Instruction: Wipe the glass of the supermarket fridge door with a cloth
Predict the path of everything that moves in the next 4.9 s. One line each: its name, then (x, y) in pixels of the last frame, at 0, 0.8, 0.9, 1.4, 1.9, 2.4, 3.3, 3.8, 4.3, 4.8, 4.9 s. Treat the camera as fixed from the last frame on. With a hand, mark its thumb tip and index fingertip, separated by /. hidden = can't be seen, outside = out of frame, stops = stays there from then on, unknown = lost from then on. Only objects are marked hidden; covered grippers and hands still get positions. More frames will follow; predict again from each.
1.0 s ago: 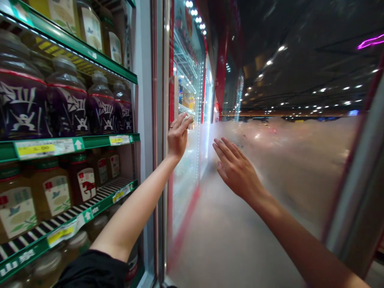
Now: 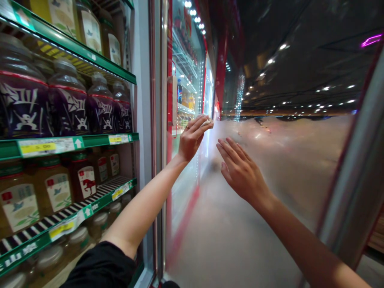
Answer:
crumpled white cloth: (208, 122) (218, 117) (221, 123) (232, 126) (240, 127) (253, 131) (289, 128) (314, 115) (311, 117) (309, 130) (312, 133)
glass fridge door: (253, 144) (255, 144) (255, 145) (256, 146) (257, 147) (259, 149) (257, 149) (252, 147) (255, 149) (250, 149) (248, 151)
left hand: (204, 129)/(212, 124) (210, 125)/(220, 118) (214, 130)/(223, 125) (225, 133)/(239, 129) (232, 134)/(245, 130) (245, 137)/(257, 134) (276, 138)/(299, 131) (305, 130)/(340, 125) (309, 129)/(328, 127) (299, 143)/(307, 114) (291, 154)/(309, 127)
right hand: (225, 162)/(215, 141) (236, 164)/(229, 142) (237, 165)/(230, 143) (246, 167)/(240, 145) (265, 167)/(262, 141) (305, 167)/(301, 141) (324, 171)/(318, 145) (335, 178)/(321, 158) (363, 174)/(354, 147) (307, 134)/(306, 121) (329, 133)/(312, 128)

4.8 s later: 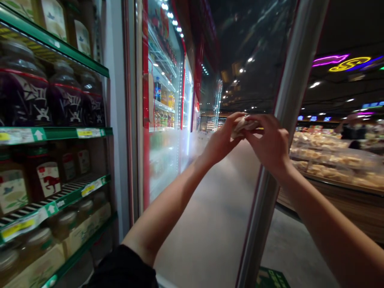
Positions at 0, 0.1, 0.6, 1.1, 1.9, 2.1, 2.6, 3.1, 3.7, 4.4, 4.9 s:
crumpled white cloth: (245, 126) (246, 127) (254, 133) (256, 136) (249, 137) (228, 139) (223, 139) (220, 139) (211, 134) (196, 141) (187, 134)
glass fridge door: (210, 141) (209, 142) (206, 146) (202, 147) (205, 147) (208, 146) (207, 145) (206, 143) (206, 141) (205, 148) (205, 146)
left hand: (241, 135)/(243, 114) (236, 143)/(243, 123) (216, 171)/(224, 160) (212, 169)/(219, 152) (201, 169)/(205, 152) (198, 170)/(199, 152) (198, 172)/(197, 153) (198, 172)/(196, 153) (189, 176)/(188, 159) (186, 188)/(185, 171) (180, 185)/(179, 169)
right hand: (244, 128)/(243, 119) (255, 128)/(246, 124) (248, 145)/(249, 131) (256, 138)/(246, 134) (247, 146)/(236, 137) (230, 149)/(219, 140) (225, 149)/(213, 139) (221, 149)/(209, 138) (214, 145)/(200, 133) (201, 148)/(185, 142) (193, 142)/(177, 138)

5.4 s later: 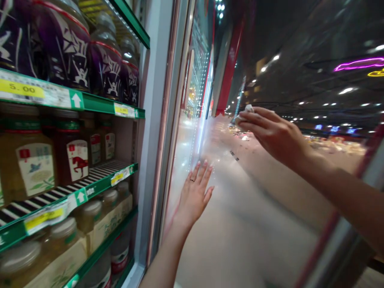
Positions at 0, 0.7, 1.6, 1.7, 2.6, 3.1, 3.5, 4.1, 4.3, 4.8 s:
crumpled white cloth: (245, 117) (217, 121) (201, 120) (202, 119) (188, 122) (182, 115) (181, 123) (189, 124) (180, 132) (176, 135)
glass fridge door: (264, 144) (255, 144) (245, 145) (245, 144) (244, 141) (240, 141) (241, 142) (239, 144) (238, 145) (235, 147)
left hand: (210, 187)/(212, 167) (206, 185)/(208, 165) (197, 175)/(196, 155) (194, 174)/(193, 154) (188, 173)/(188, 154) (186, 173)/(186, 155) (183, 174)/(182, 156) (182, 176)/(181, 158) stops
right hand: (251, 129)/(231, 124) (225, 130)/(207, 128) (204, 130)/(186, 127) (205, 128)/(187, 122) (194, 131)/(177, 128) (187, 124)/(172, 122) (186, 132)/(171, 129) (191, 135)/(178, 131) (184, 144)/(172, 140) (178, 146)/(169, 143)

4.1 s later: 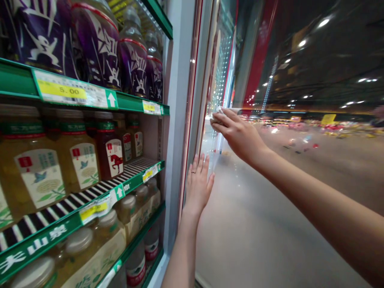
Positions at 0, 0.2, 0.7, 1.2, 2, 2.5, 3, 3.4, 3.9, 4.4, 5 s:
crumpled white cloth: (218, 117) (207, 127) (203, 131) (224, 136) (244, 131) (269, 137) (313, 133) (338, 142) outside outside outside
glass fridge door: (285, 138) (284, 139) (279, 140) (288, 139) (304, 139) (312, 141) (340, 143) (351, 145) (338, 143) (339, 139) (336, 136)
left hand: (210, 174)/(208, 155) (211, 175)/(210, 155) (209, 177)/(208, 157) (222, 181)/(223, 160) (239, 183)/(241, 161) (250, 187)/(255, 164) (284, 197)/(290, 168) (328, 212)/(336, 178) (325, 217)/(326, 182) (352, 221)/(355, 184) outside
right hand: (222, 129)/(206, 125) (212, 139)/(199, 136) (206, 142)/(195, 139) (232, 146)/(216, 143) (256, 143)/(235, 140) (281, 154)/(255, 145) (328, 155)/(294, 143) (356, 166)/(319, 154) outside/(378, 141) outside outside

